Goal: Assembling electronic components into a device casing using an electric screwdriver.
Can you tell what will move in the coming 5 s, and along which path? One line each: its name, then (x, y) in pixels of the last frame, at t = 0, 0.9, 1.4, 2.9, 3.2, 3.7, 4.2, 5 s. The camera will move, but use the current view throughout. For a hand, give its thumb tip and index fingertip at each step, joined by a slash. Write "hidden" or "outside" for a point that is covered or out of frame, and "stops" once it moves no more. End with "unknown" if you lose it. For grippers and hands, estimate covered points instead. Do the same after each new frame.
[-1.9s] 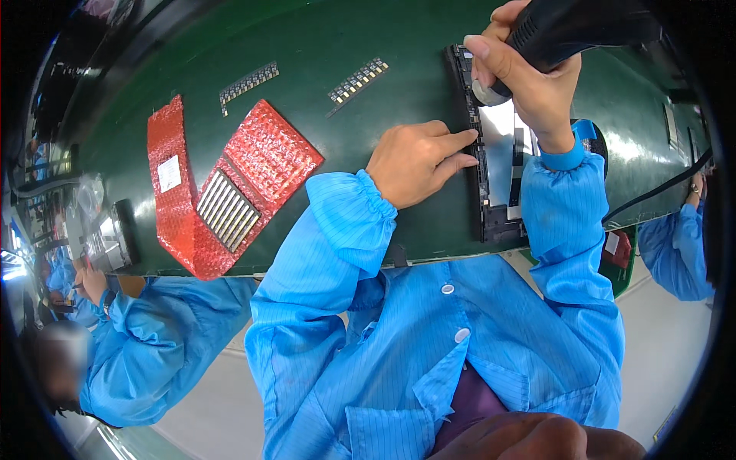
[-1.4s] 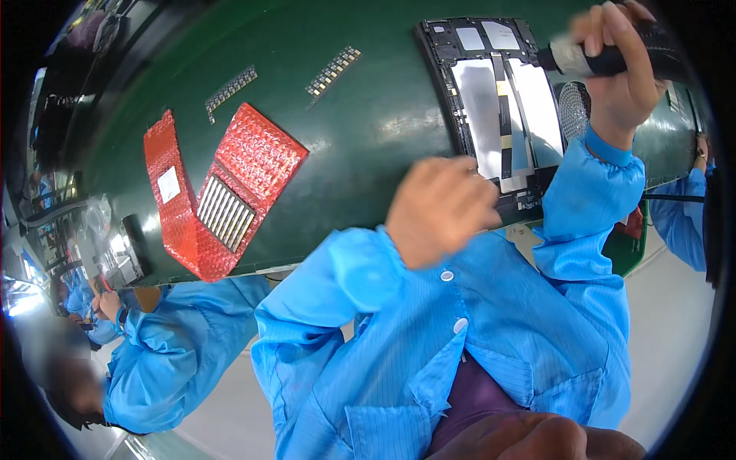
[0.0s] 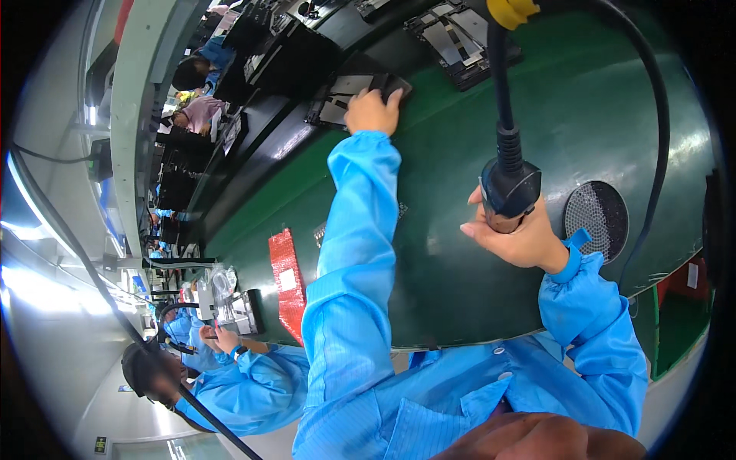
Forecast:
black electric screwdriver: (508, 193) (509, 198) (492, 195) (637, 149) (644, 160) (644, 170) (641, 184) (633, 182)
black tablet casing with silver panels: (354, 99) (333, 106) (333, 107) (464, 228) (465, 233) (491, 246) (484, 235) (476, 214)
left hand: (403, 94)/(381, 97) (350, 129)/(336, 109) (340, 133)/(330, 120) (428, 208)/(415, 193) (421, 207)/(418, 186) (498, 304)/(518, 259) (527, 331)/(532, 304) (538, 299)/(549, 288)
right hand: (469, 228)/(476, 202) (471, 229)/(472, 198) (473, 228)/(480, 208) (605, 156)/(612, 120) (599, 155)/(620, 125) (606, 158)/(625, 125) (618, 203)/(638, 167) (620, 233)/(643, 205)

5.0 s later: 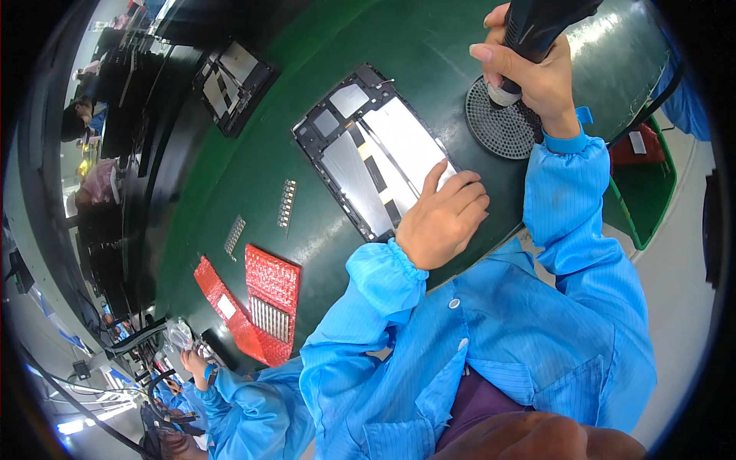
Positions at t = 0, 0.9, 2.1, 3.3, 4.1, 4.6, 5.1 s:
black electric screwdriver: (531, 34) (517, 30) (545, 41) (304, 135) (304, 149) (471, 37) (537, 33)
black tablet casing with silver panels: (374, 159) (382, 170) (397, 181) stops
strip of small metal clips: (286, 204) (286, 204) (304, 221) hidden hidden hidden hidden
left hand: (479, 217)/(485, 201) (495, 221)/(497, 201) (308, 224)/(299, 224) (351, 173)/(346, 170) (350, 173)/(349, 174) (356, 177)/(348, 176) (347, 186)/(336, 192)
right hand: (541, 98)/(556, 57) (471, 59)/(479, 30) (514, 35)/(506, 4) (279, 175)/(272, 138) (291, 196)/(275, 173) (434, 40)/(420, 8) (485, 45)/(501, 14)

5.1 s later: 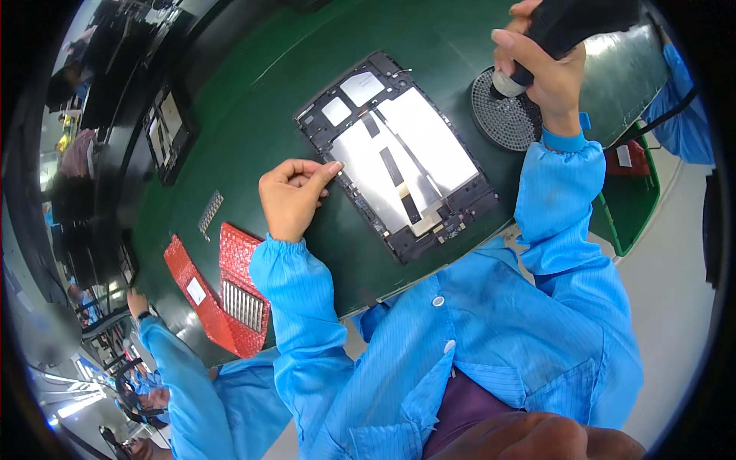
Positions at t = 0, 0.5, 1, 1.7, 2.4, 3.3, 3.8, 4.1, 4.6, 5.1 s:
black electric screwdriver: (554, 32) (530, 28) (556, 27) (315, 59) (305, 74) (330, 100) (453, 111) (461, 96) (359, 96) (346, 126)
black tablet casing with silver panels: (397, 158) (397, 158) (397, 158) (397, 158) (397, 158) (397, 158) (397, 158) (398, 173) outside outside
black tablet casing with silver panels: hidden outside outside outside outside outside outside outside outside (211, 26)
left hand: (337, 165)/(323, 171) (333, 167)/(319, 175) (330, 172)/(328, 168) (355, 159)/(347, 161) (358, 158)/(347, 157) (363, 151)/(351, 150) (354, 155)/(344, 154) (437, 254)/(428, 224) (332, 57)/(322, 38) (233, 76)/(227, 66)
right hand: (504, 34)/(521, 10) (465, 33)/(480, 11) (491, 28)/outside (281, 106)/(280, 65) (272, 112)/(274, 83) (322, 2)/(273, 50) (555, 40)/(412, 37) (565, 103)/(392, 50) (341, 193)/(324, 136) (333, 178)/(328, 128)

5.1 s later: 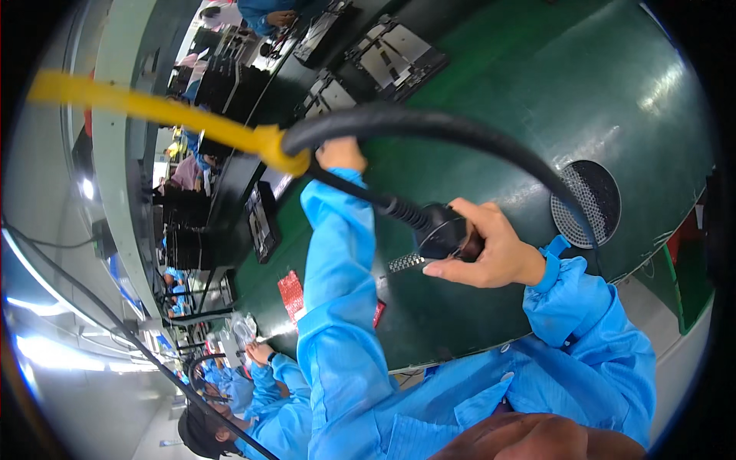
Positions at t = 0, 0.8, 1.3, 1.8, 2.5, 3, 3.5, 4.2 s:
black electric screwdriver: (446, 233) (454, 204) (621, 124) (640, 153) (627, 150) (636, 154) (611, 171) (523, 220)
black tablet casing with silver panels: (330, 103) (325, 157) (465, 247) (480, 249) (487, 232) (486, 221) (487, 232) (487, 232)
strip of small metal clips: (406, 263) (406, 263) (406, 263) (406, 263) (406, 263) (406, 263) (418, 254) (418, 259)
left hand: (353, 142)/(347, 132) (282, 201)/(277, 180) (468, 308)/(468, 283) (536, 327)/(528, 268) (549, 302)/(551, 260) (561, 303)/(555, 256) (407, 268)/(396, 256) (408, 265)/(401, 264)
right hand: (432, 273)/(433, 234) (438, 253)/(450, 215) (554, 154)/(567, 113) (594, 153)/(616, 119) (579, 162)/(599, 125) (598, 156)/(600, 116) (582, 162)/(580, 137) (500, 226)/(482, 168)

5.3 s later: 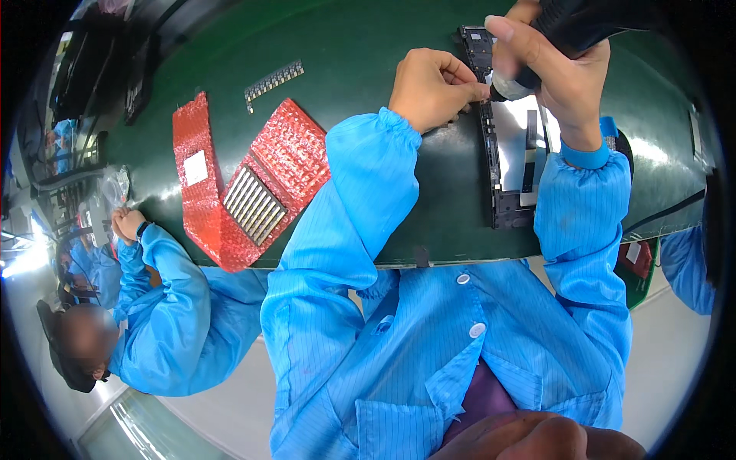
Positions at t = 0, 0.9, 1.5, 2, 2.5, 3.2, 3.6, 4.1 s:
black electric screwdriver: (563, 32) (558, 28) (549, 34) (657, 87) (681, 149) (674, 143) (689, 154) (574, 17)
left hand: (478, 91)/(470, 86) (478, 89)/(473, 85) (475, 91)/(470, 90) (488, 92)/(472, 91) (462, 99)/(445, 90) (449, 93)/(443, 92) (473, 96)/(465, 98) (481, 101)/(469, 103)
right hand: (494, 23)/outside (494, 20)/outside (474, 37)/(502, 4) (626, 60)/(629, 20) (656, 124)/(670, 114) (648, 115)/(665, 114) (672, 130)/(681, 106) (511, 7)/outside

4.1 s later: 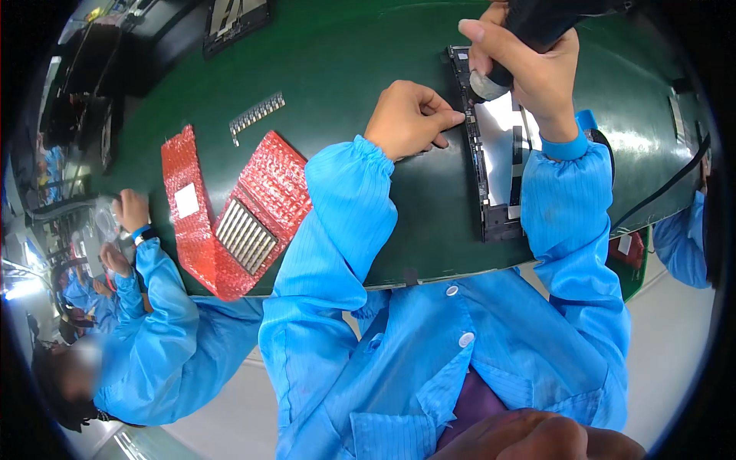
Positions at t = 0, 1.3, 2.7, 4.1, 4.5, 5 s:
black electric screwdriver: (535, 29) (587, 56) (531, 132) (504, 90) (541, 81) (659, 127)
black tablet casing with silver panels: (506, 144) (506, 144) (522, 29) outside stops
black tablet casing with silver panels: outside outside outside outside outside (488, 135)
left hand: (455, 118)/(444, 121) (457, 115)/(447, 118) (475, 68)/(490, 56) outside outside (441, 201)/(466, 180)
right hand: (472, 29)/outside (540, 29)/outside (495, 198)/(504, 159) (483, 143)/(489, 111) (512, 122)/(521, 93) (606, 105)/(621, 88)

